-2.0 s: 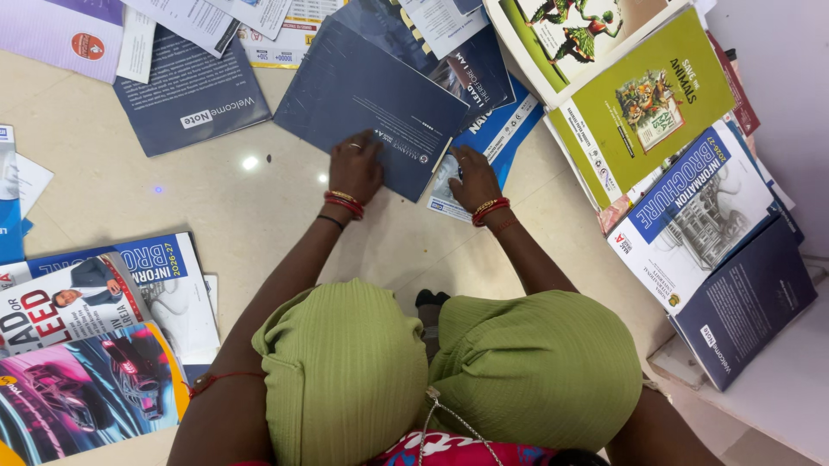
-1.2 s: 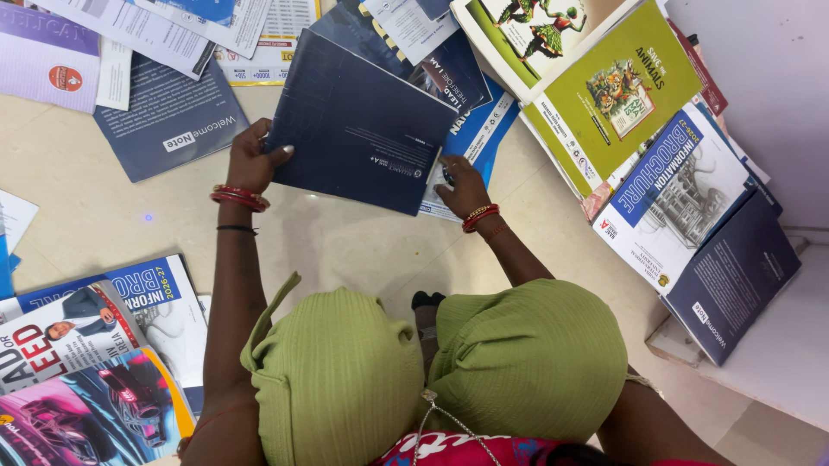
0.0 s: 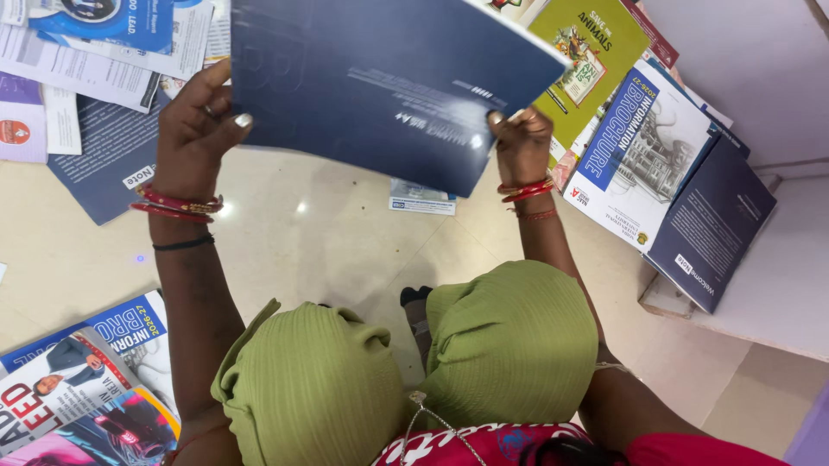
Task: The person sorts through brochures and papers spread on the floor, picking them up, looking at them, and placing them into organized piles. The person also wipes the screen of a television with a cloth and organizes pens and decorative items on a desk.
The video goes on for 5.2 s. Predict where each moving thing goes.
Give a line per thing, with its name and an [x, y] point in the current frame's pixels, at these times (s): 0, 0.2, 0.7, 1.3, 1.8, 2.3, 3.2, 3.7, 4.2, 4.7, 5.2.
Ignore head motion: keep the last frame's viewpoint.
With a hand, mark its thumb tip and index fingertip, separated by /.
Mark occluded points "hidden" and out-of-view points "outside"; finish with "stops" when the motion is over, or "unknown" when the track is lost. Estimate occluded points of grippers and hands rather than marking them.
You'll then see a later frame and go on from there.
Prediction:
navy Alliance University brochure: [382, 84] [562, 61] [557, 59] [568, 61] stops
MBA brochure with woman's portrait: [343, 66] [343, 66] [343, 66] [343, 66] [325, 63] [320, 62] [282, 81] [504, 72] [649, 134] stops
left hand: [252, 126]/[243, 66] [304, 121]/[297, 58] [334, 139]/[336, 102] [341, 144]/[344, 114] [338, 153]/[341, 124] [341, 164]/[345, 137] [291, 164]/[287, 142] [355, 146]/[358, 115] [375, 151]/[386, 128] [367, 152]/[376, 128] [371, 156]/[379, 136]
right hand: [498, 119]/[509, 124] [573, 100]/[581, 111] [537, 116]/[525, 114] [496, 120]/[481, 120] [398, 114]/[407, 82] [399, 120]/[424, 67] [401, 148]/[396, 131] [515, 136]/[538, 92] [647, 192]/[665, 185] [656, 201]/[673, 195] [636, 160]/[658, 154]

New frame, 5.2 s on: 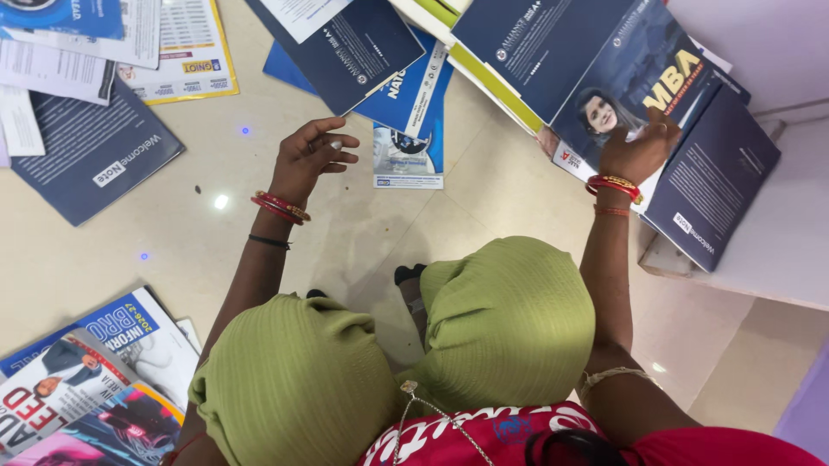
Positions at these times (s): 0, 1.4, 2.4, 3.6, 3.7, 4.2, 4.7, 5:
MBA brochure with woman's portrait: [635, 93] [608, 89] stops
navy Alliance University brochure: [339, 39] [285, 57] [286, 48] outside outside outside outside outside
blue Nature notebook: [382, 84] [382, 84] [382, 84] [382, 84] [382, 84] [382, 84] [382, 84] [336, 65]
left hand: [336, 144]/[343, 121] [295, 145]/[271, 123] [255, 114]/[250, 84] [295, 139]/[298, 120] [295, 140]/[297, 120] unknown
right hand: [623, 122]/[645, 115] [377, 122]/[380, 107] [403, 67]/[415, 19] [445, 11]/[471, 7] [429, 21]/outside [388, 15]/outside [382, 93]/[375, 76] [412, 101]/[434, 45]

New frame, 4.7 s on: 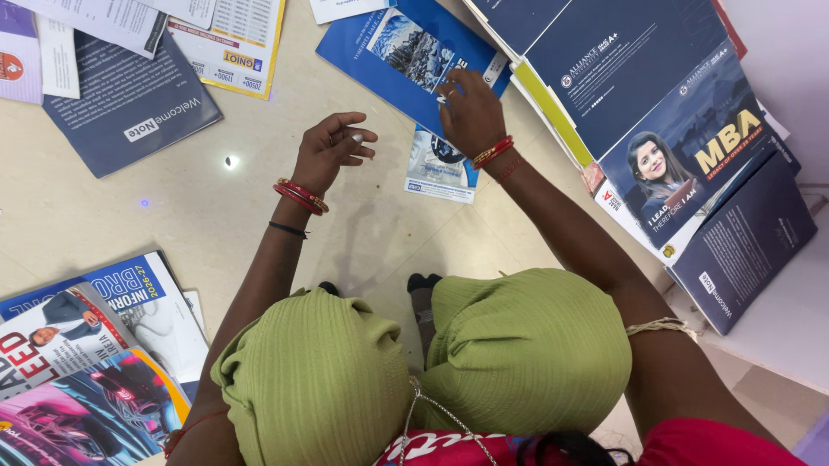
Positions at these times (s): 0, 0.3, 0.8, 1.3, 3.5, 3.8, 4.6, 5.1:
blue Nature notebook: [408, 58] [411, 64] [381, 81] [337, 110] outside hidden hidden hidden
blue Learn Do Lead leaflet: [443, 162] [443, 162] [443, 162] [443, 162] [443, 162] [388, 154] [399, 161] [390, 167]
left hand: [357, 137]/[363, 118] [361, 143]/[366, 125] [361, 150]/[369, 135] [352, 152]/[346, 129] [372, 151]/[381, 127] [365, 163]/[363, 139] [360, 190]/[357, 164] [374, 196]/[365, 174]
right hand: [448, 100]/[445, 83] [468, 112]/[502, 61] [451, 126]/[462, 111] [371, 224]/[365, 193] outside [415, 162]/[420, 115] [421, 171]/[444, 115] [425, 164]/[428, 143]

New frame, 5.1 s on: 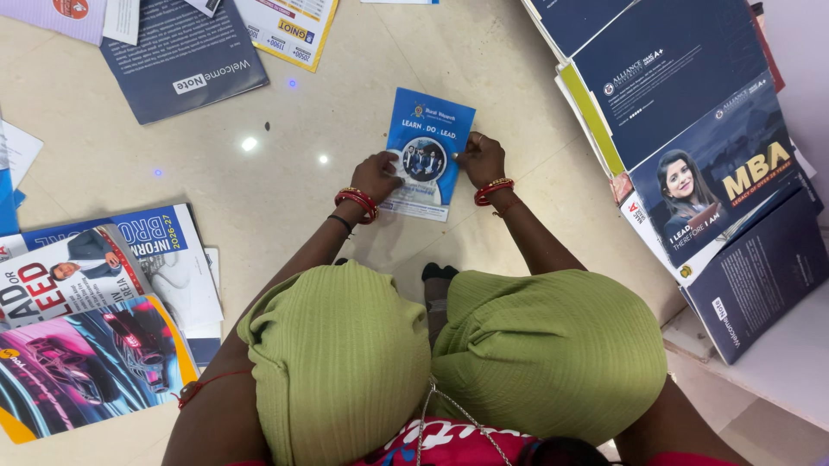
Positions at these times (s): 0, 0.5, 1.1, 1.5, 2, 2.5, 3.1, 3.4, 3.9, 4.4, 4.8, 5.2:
blue Learn Do Lead leaflet: [425, 153] [382, 84] [356, 54] [351, 61] [355, 81] [361, 127] [351, 130] [352, 131] [355, 131] [375, 134] [360, 192] [405, 125]
blue leaflet with white back: hidden hidden outside outside [439, 90] [437, 119] [441, 123] [441, 126] [460, 125] [437, 106] [408, 138] [411, 119]
left hand: [401, 182]/[395, 159] [362, 111]/[360, 99] [339, 97]/[336, 83] [337, 103]/[334, 91] [341, 112]/[339, 100] [343, 145]/[345, 136] [333, 146]/[335, 137] [335, 147]/[337, 137] [337, 147]/[338, 137] [349, 140]/[357, 134] [386, 147]/[389, 131] [389, 134]/[389, 117]
right hand: [455, 157]/[461, 137] [441, 76]/[443, 57] [423, 18]/outside [419, 3]/outside [446, 128]/[451, 118] [445, 153]/[478, 101] [464, 157]/[491, 128] [460, 160]/[494, 114] [462, 160]/[478, 150] [455, 116]/[466, 100] [440, 139]/[438, 111] [445, 137]/[448, 112]

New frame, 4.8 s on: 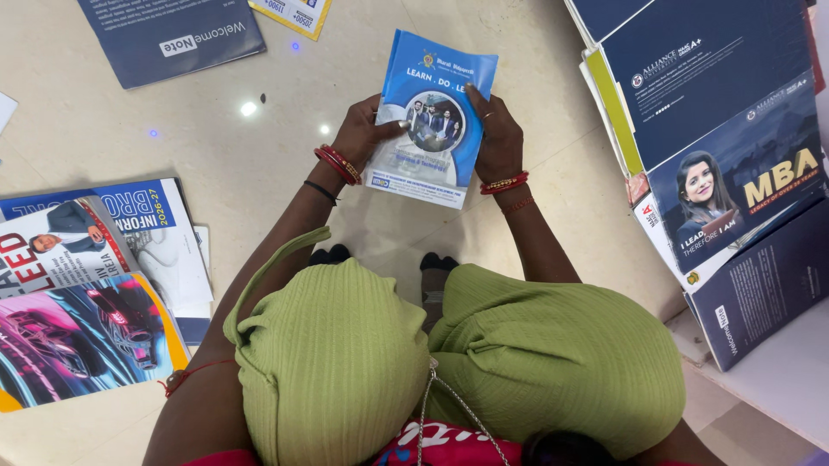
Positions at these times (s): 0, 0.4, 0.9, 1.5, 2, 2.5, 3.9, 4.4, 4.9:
blue Learn Do Lead leaflet: [378, 175] [430, 105] [574, 21] outside outside outside stops
blue leaflet with white back: [431, 119] [436, 98] [581, 17] outside outside outside stops
notebook with pink racing cars: [83, 342] [83, 342] [83, 342] [83, 342] [83, 342] [83, 342] [35, 294] [205, 132] [245, 92]
Lead or Bleed book: [54, 249] [54, 249] [54, 249] [54, 249] [54, 249] [17, 256] [13, 204] [304, 59] [374, 59]
blue and white information brochure: [153, 236] [153, 236] [153, 236] [153, 236] [153, 236] [153, 236] [151, 197] [353, 153] [356, 175]
left hand: [404, 127]/[408, 109] [408, 113]/[410, 94] [408, 104]/[420, 94] [370, 113]/[380, 105] [164, 187]/[122, 157] [118, 230]/[45, 236] [128, 199]/[73, 168] [343, 128]/[350, 100] [252, 120]/[185, 83]
right hand: [463, 122]/[464, 91] [468, 120]/[472, 93] outside [610, 13]/outside [394, 160]/[388, 131] [395, 153]/[392, 122] [393, 158]/[390, 128] [410, 154]/[408, 121] [410, 154]/[412, 119]

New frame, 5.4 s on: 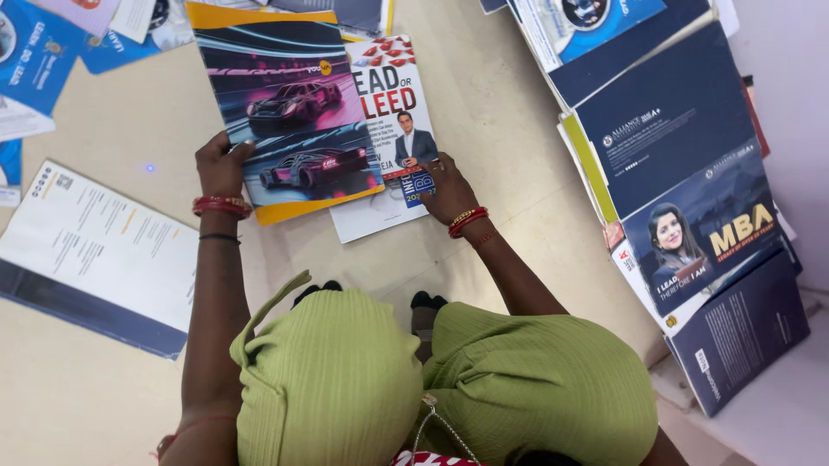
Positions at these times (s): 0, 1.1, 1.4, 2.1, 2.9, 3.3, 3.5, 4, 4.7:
notebook with pink racing cars: [288, 114] [618, 72] [598, 57] [596, 56] [581, 89] stops
Lead or Bleed book: [392, 104] [392, 104] [392, 104] [392, 104] [379, 109] [430, 128] [476, 118] [660, 147] [649, 138]
blue and white information brochure: [382, 201] [407, 157] [407, 157] [407, 157] [407, 157] [407, 157] [407, 157] [407, 157] [377, 144]
left hand: [251, 147]/[249, 136] [439, 121]/[454, 83] [442, 143]/[468, 114] [414, 138]/[426, 113] [375, 150]/[364, 138] [400, 173]/[404, 143] [417, 166]/[426, 138] [416, 172]/[422, 154] [355, 163]/[348, 142]
right hand: [423, 196]/[423, 164] [669, 61]/[704, 51] [603, 78]/[600, 90] [617, 73]/[681, 67] [397, 207]/[405, 158] [454, 173]/[461, 145] [495, 170]/[506, 139] [649, 174]/[652, 170] [532, 164]/[555, 140]

